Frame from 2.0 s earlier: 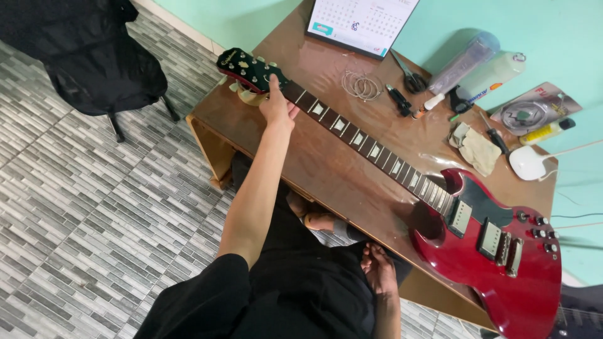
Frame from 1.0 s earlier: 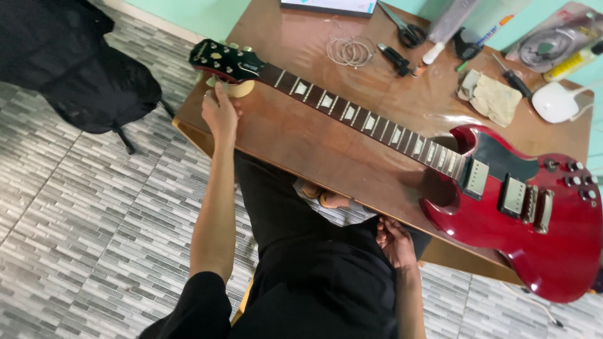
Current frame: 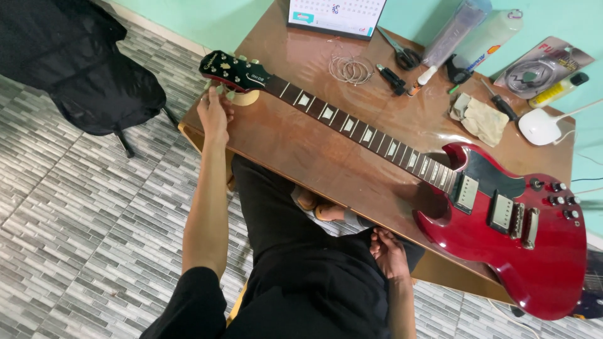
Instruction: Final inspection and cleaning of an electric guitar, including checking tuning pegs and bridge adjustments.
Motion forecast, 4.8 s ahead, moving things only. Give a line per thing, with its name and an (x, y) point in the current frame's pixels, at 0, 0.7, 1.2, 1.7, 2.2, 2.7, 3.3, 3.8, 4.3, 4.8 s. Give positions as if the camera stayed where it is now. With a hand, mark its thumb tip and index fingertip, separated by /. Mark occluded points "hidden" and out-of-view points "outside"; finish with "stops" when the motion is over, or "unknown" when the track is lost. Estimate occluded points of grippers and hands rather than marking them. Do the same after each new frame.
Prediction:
left hand: (211, 88)/(224, 96) (220, 88)/(219, 93) (215, 85)/(220, 97) (225, 91)/(233, 99) (229, 93)/(229, 104) (232, 96)/(227, 99) (214, 83)/(224, 96) (210, 88)/(203, 89) (203, 88)/(204, 88) (214, 83)/(215, 96)

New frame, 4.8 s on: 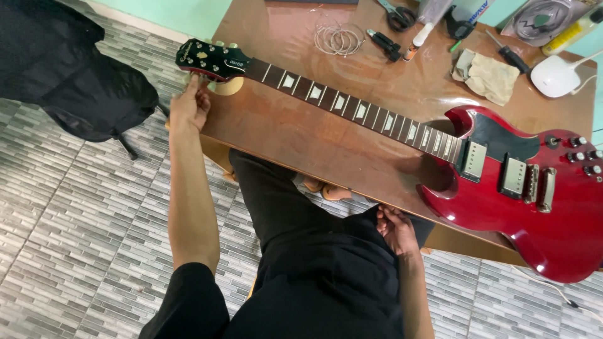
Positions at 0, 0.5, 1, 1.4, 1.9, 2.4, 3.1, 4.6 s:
left hand: (195, 74)/(199, 88) (199, 79)/(202, 93) (203, 81)/(201, 101) (198, 74)/(205, 87) (192, 80)/(193, 97) (186, 43)/(193, 47) (202, 70)/(183, 45) unknown

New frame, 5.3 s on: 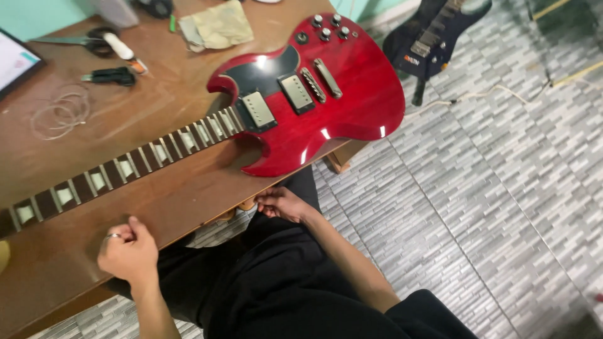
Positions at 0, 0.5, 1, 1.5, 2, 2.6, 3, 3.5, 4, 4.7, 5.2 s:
left hand: (128, 219)/(133, 234) (133, 219)/(138, 234) (124, 215)/(129, 227) (125, 221)/(132, 234) (125, 217)/(133, 232) (131, 214)/(137, 226) (131, 214)/(137, 225) (135, 209)/(141, 222) (137, 208)/(141, 218) (135, 208)/(142, 222) (134, 207)/(143, 223)
right hand: (256, 200)/(254, 202) (253, 218)/(248, 222) (241, 212)/(243, 216) (242, 227)/(243, 226) (236, 222)/(236, 221) (237, 221)/(235, 216) (226, 215)/(225, 212) (330, 49)/(331, 55) (320, 27)/(324, 21) (322, 21)/(325, 24) (319, 10)/(323, 16)

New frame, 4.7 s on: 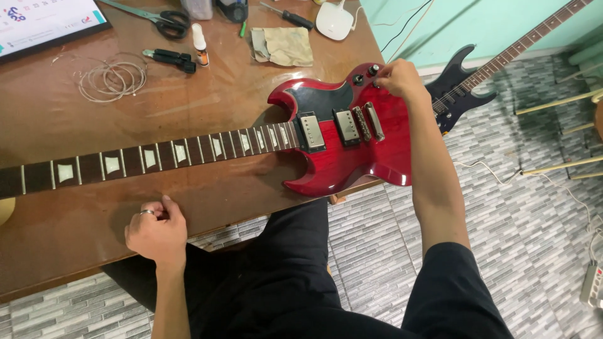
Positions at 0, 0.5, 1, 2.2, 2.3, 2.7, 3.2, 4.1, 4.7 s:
right hand: (378, 77)/(379, 79) (378, 67)/(379, 72) (390, 70)/(393, 76) (394, 84)/(398, 84) (395, 85)/(398, 85) (416, 87)/(413, 82) (407, 104)/(399, 80) (404, 113)/(400, 104) (423, 108)/(434, 115)

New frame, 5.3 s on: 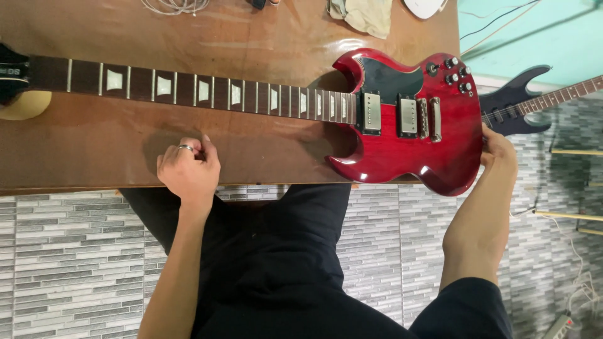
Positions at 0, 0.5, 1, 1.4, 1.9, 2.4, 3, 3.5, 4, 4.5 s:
right hand: (478, 119)/(473, 124) (477, 120)/(472, 122) (479, 124)/(481, 130) (483, 129)/(493, 141) (483, 122)/(482, 129) (484, 124)/(488, 126) (436, 169)/(434, 166) (287, 175)/(286, 176) (291, 182)/(288, 181) (287, 187)/(283, 187)

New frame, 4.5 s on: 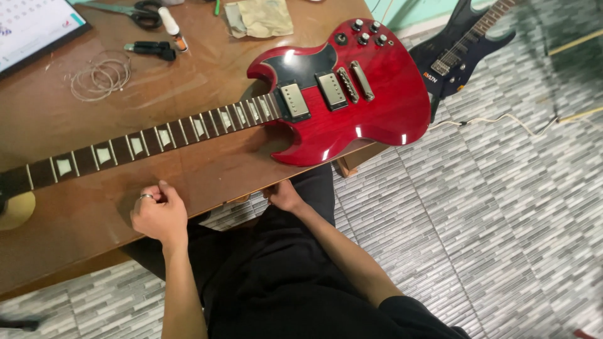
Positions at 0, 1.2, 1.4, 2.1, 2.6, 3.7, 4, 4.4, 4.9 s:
beige cleaning cloth: (265, 17) (265, 17) (265, 17) (263, 7) (292, 79) (281, 73) (289, 82) (270, 57) (315, 112)
left hand: (159, 185)/(162, 196) (75, 190)/(88, 176) (24, 209)/(62, 190) (50, 207)/(74, 187) (41, 204)/(69, 179) (39, 210)/(70, 186) stops
right hand: (266, 193)/(263, 194) (258, 191)/(258, 191) (262, 221)/(261, 215) (273, 20)/(273, 22) (305, 91)/(308, 92) (264, 106)/(274, 74) (272, 110)/(291, 73) (260, 66)/(267, 44) (302, 149)/(315, 111)

